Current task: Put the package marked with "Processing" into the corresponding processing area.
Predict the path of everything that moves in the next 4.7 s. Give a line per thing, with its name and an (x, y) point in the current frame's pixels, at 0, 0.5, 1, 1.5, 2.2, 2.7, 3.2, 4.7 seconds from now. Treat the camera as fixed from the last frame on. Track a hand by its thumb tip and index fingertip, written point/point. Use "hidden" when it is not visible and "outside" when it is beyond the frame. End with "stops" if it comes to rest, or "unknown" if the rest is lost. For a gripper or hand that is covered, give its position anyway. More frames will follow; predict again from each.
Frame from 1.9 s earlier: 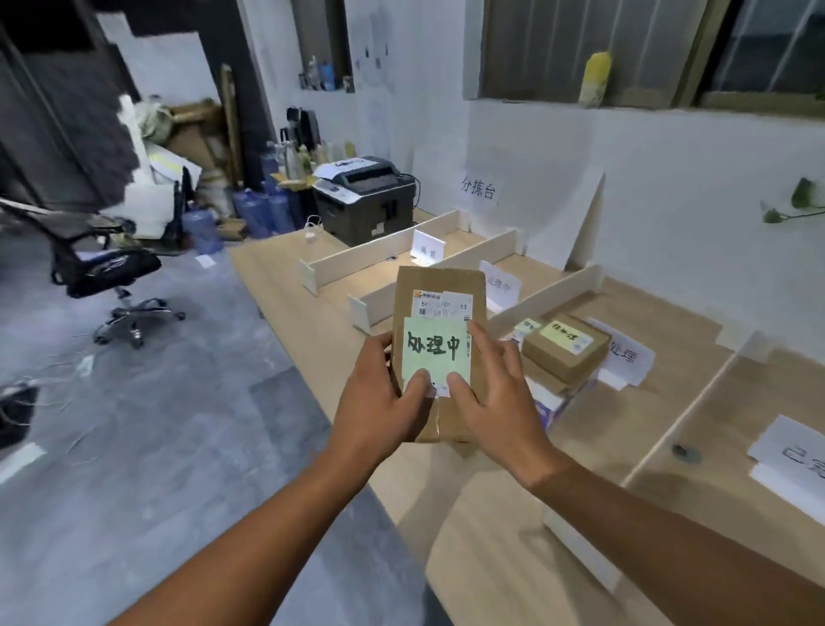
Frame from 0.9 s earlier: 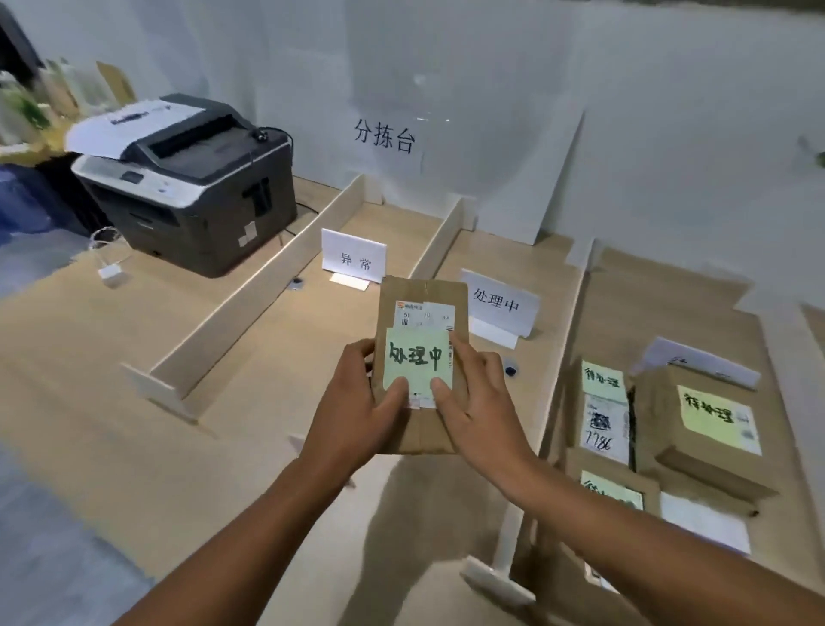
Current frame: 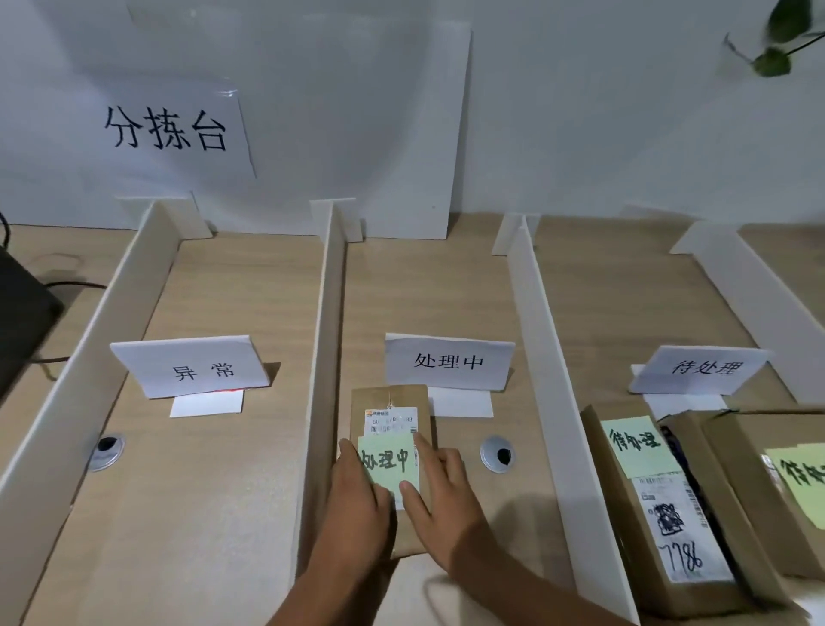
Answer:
left hand: (375, 488)/(369, 447) (368, 477)/(354, 433) (813, 590)/(705, 455) unknown
right hand: (401, 481)/(412, 430) (413, 475)/(424, 424) outside unknown

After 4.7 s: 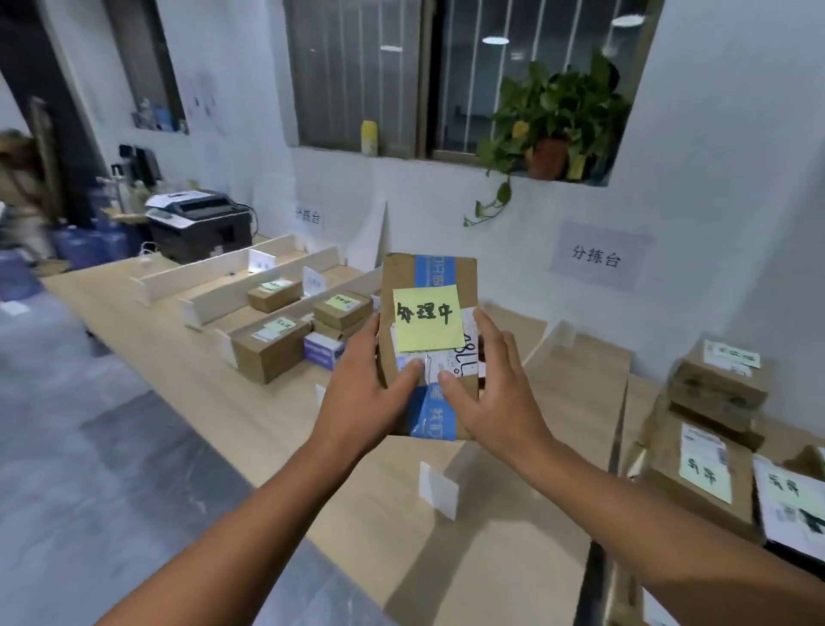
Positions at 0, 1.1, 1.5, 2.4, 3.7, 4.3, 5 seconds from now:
blue-taped box with yellow note: (429, 343) (191, 262) (226, 251) (275, 282) hidden hidden hidden
brown box with printed edge and green note: outside outside outside outside outside outside (658, 592)
left hand: (419, 362)/(404, 316) (176, 253)/(171, 236) (214, 244)/(213, 233) (265, 274)/(268, 270) (319, 366)/(368, 350) (587, 508)/(600, 483) (656, 600)/(646, 560)
right hand: (446, 373)/(477, 308) (186, 264)/(205, 241) (219, 249)/(236, 232) (267, 276)/(285, 270) (304, 405)/(349, 405) (586, 564)/(650, 564) (664, 611)/(709, 595)

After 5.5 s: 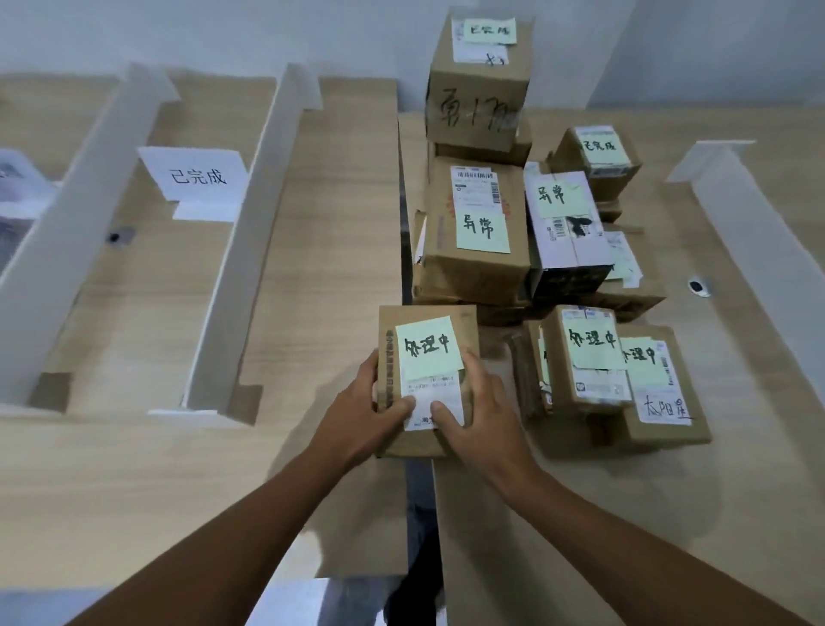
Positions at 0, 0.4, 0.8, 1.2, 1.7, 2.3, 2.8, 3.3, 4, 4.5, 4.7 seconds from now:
brown box with printed edge and green note: (428, 377) (5, 386) outside outside outside outside outside outside stops
left hand: (415, 398)/(390, 344) outside unknown
right hand: (436, 404)/(467, 344) (34, 427)/(26, 314) outside outside outside outside outside outside outside unknown

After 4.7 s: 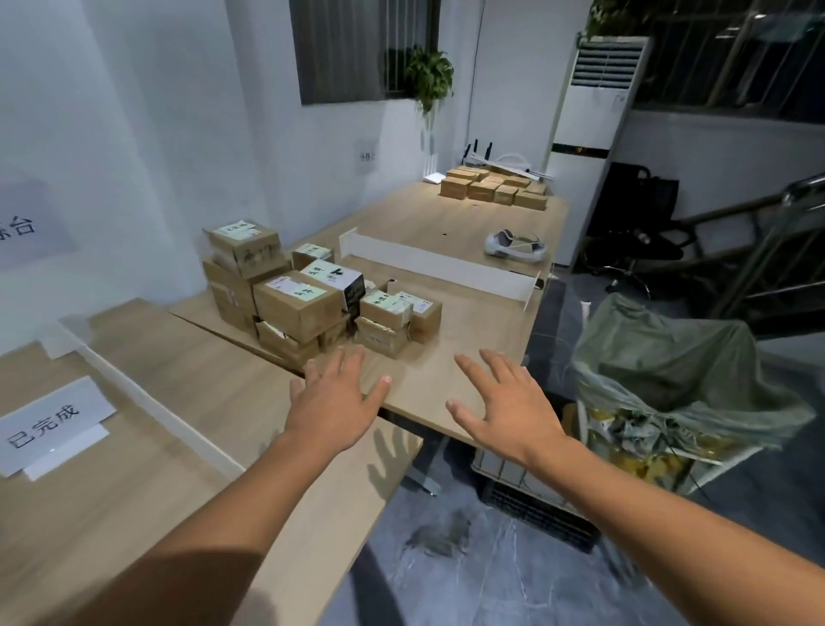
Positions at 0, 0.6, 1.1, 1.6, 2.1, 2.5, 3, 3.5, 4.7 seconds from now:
small taped box covered by green note: (385, 310) (385, 310) (386, 304) (380, 288) (236, 340) outside hidden hidden hidden
left hand: (385, 373)/(360, 343) (396, 285)/(373, 286) (392, 303)/(375, 307) (384, 290)/(371, 287) (250, 349)/(218, 332) outside unknown
right hand: (451, 396)/(460, 349) (429, 284)/(427, 266) (395, 300)/(389, 292) (392, 291)/(381, 273) (264, 344)/(233, 302) outside unknown

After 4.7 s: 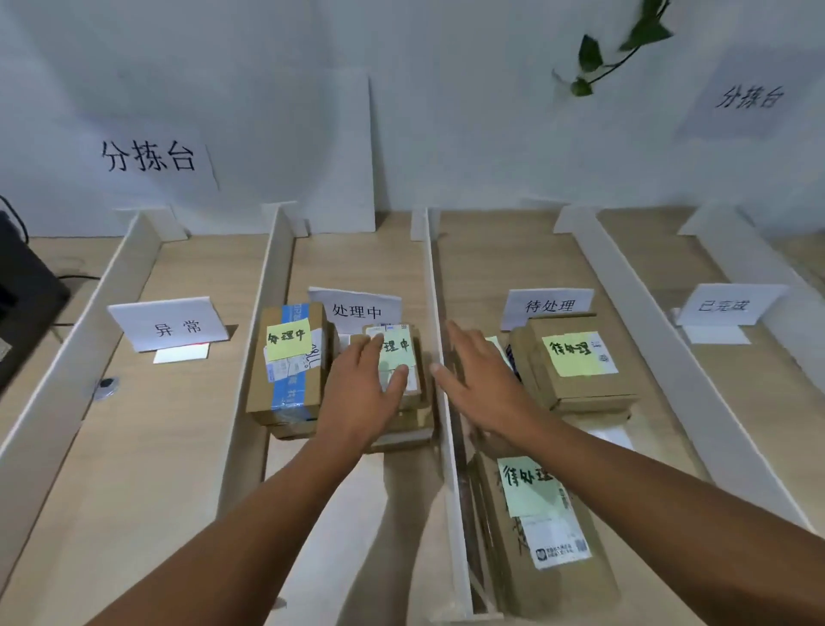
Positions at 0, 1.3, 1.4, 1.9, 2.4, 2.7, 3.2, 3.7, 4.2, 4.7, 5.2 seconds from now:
left hand: (400, 365)/(377, 335) outside outside outside outside outside outside outside outside outside unknown

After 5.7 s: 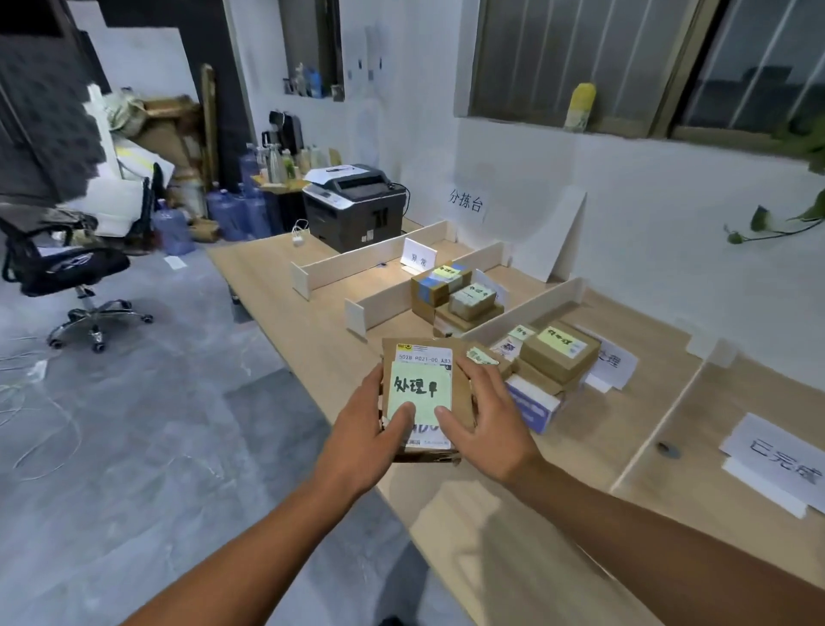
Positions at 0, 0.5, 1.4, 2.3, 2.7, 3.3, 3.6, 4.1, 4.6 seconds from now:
small brown box with green note and yellow-cornered label: (423, 398) (380, 282) (398, 297) (376, 251) hidden hidden hidden hidden hidden
left hand: (412, 401)/(405, 358) (375, 287)/(377, 262) (393, 307)/(397, 300) (432, 271)/(465, 269) (491, 401)/(557, 391) outside unknown
right hand: (440, 406)/(457, 354) (386, 294)/(408, 273) (398, 311)/(419, 305) (438, 295)/(473, 297) (474, 449)/(550, 471) unknown

